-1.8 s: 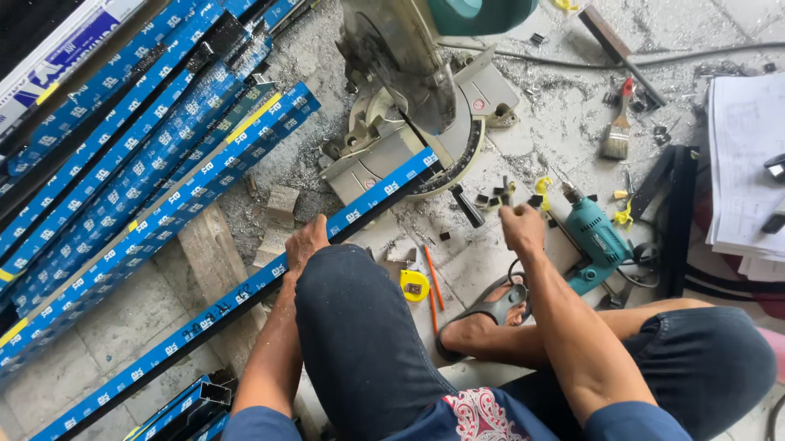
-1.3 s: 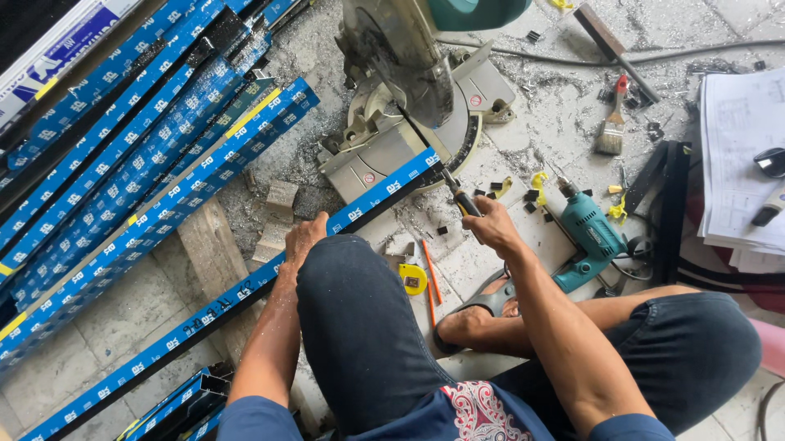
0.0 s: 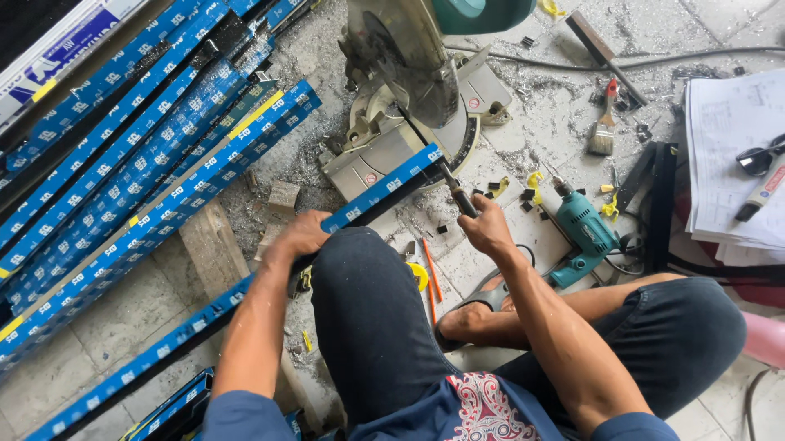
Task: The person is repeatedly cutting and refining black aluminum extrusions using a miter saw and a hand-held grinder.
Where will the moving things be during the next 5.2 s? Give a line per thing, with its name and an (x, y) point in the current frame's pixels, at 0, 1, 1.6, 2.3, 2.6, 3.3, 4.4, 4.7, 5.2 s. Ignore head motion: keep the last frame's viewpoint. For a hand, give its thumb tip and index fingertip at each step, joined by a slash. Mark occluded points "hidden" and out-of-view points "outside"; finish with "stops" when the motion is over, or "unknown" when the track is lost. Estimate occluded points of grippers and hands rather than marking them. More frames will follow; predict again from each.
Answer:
long black aluminum extrusion with blue film: (239, 298) (232, 302) (242, 307) (241, 308) (242, 305) (253, 299) (220, 284) (228, 276) (237, 267)
yellow and black pliers: (462, 201) (467, 205) (463, 215) (455, 210) (456, 205) (455, 197) (493, 210) stops
small black aluminum profile offcut: (405, 250) (405, 250) (405, 250) (405, 250) (405, 250) (405, 250) (405, 250) (405, 222) (386, 177)
left hand: (348, 244)/(340, 235) (350, 244)/(343, 240) (343, 239)/(341, 244) (344, 242)/(334, 245) (347, 235)/(350, 222) (346, 236)/(348, 229) (324, 210)/(309, 211) (385, 239)/(383, 190) (401, 194)/(380, 161)
right hand: (459, 233)/(461, 225) (465, 239)/(463, 227) (457, 254)/(456, 244) (454, 245)/(449, 235) (452, 242)/(448, 228) (454, 228)/(454, 223) (412, 256)/(391, 246) (407, 227)/(404, 213) (416, 152)/(421, 173)

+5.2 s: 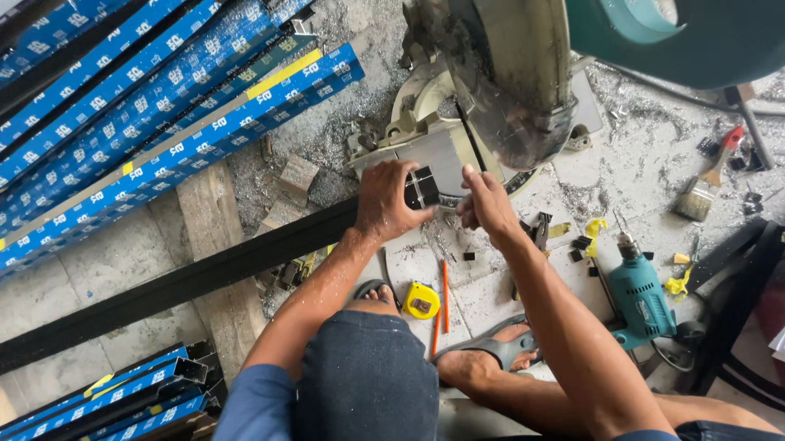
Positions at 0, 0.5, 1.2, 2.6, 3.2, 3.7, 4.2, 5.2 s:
orange pencil: (445, 295) (443, 306) (448, 301) (467, 227) (503, 229) (436, 253) (432, 245) (435, 245)
right hand: (465, 172)/(463, 192) (431, 291)/(443, 282) (435, 282)/(432, 276) (453, 225)/(449, 211) (492, 215)/(486, 202) (427, 243)/(422, 239) (423, 231)/(418, 233) (424, 234)/(422, 233)

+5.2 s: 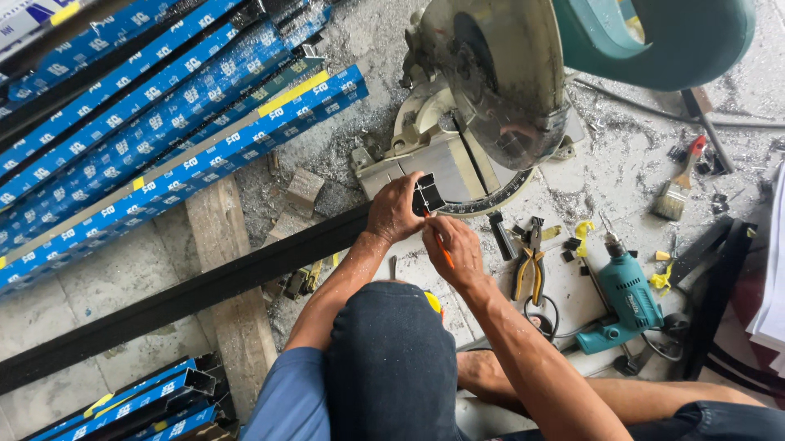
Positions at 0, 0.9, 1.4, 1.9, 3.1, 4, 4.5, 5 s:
long black aluminum extrusion with blue film: (227, 279) (224, 280) (214, 290) (234, 267) (239, 252) stops
small black aluminum profile offcut: (426, 195) (444, 247) (431, 266) stops
orange pencil: (440, 243) (466, 287) stops
teal and grey miter saw: (505, 80) (505, 80) (505, 80) (500, 73) (507, 105) stops
left hand: (430, 220)/(425, 176) (461, 269)/(458, 231) (367, 263)/(341, 222) (367, 235)/(346, 196) (388, 216)/(355, 179) stops
right hand: (428, 234)/(426, 233) (475, 304)/(461, 279) (573, 190)/(592, 162) (606, 5)/outside (587, 171)/(626, 103) (583, 175)/(625, 112) stops

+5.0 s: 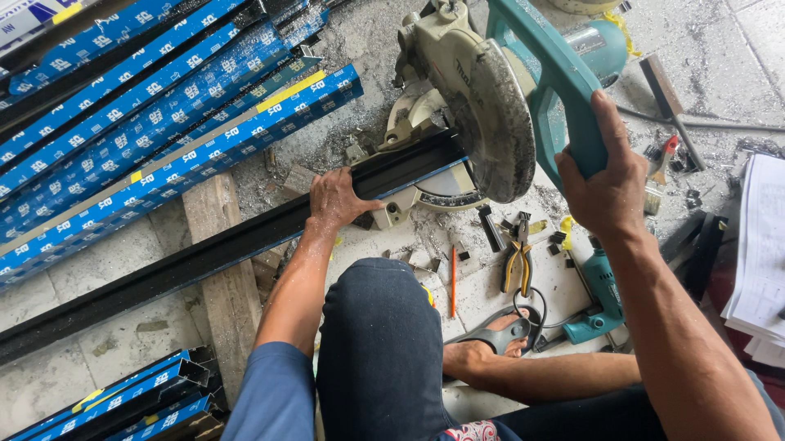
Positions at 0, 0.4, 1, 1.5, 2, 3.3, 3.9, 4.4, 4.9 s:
long black aluminum extrusion with blue film: (235, 245) (237, 243) (307, 216) (240, 248) stops
teal and grey miter saw: (497, 104) (497, 100) (508, 91) (496, 98) (502, 102) stops
left hand: (388, 210)/(354, 173) (381, 215)/(353, 181) (362, 226)/(331, 193) (363, 226)/(331, 194) (372, 220)/(344, 189) (373, 217)/(343, 186) (376, 217)/(345, 184) (379, 217)/(349, 183) (381, 213)/(351, 183)

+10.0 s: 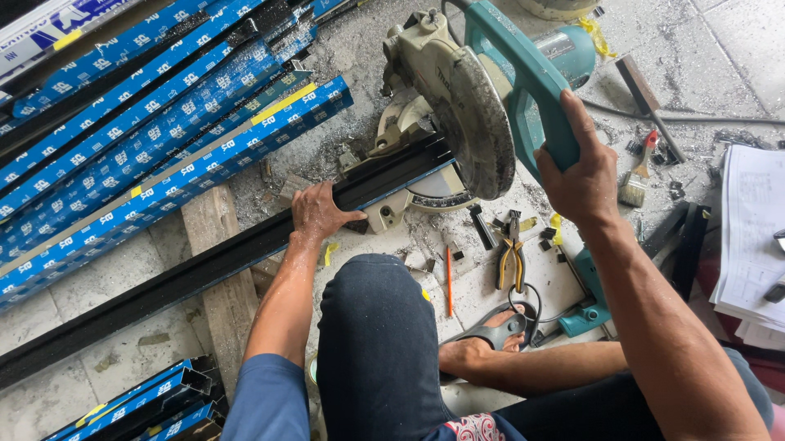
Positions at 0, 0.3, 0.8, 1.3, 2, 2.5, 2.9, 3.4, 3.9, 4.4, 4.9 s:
left hand: (365, 220)/(333, 192) (367, 222)/(335, 192) (366, 220)/(336, 191) (369, 220)/(338, 192) (372, 216)/(342, 189) (374, 218)/(344, 189) (375, 216)/(345, 190) (377, 214)/(346, 190) (376, 213)/(346, 188) (375, 216)/(345, 190) (340, 235)/(310, 199)

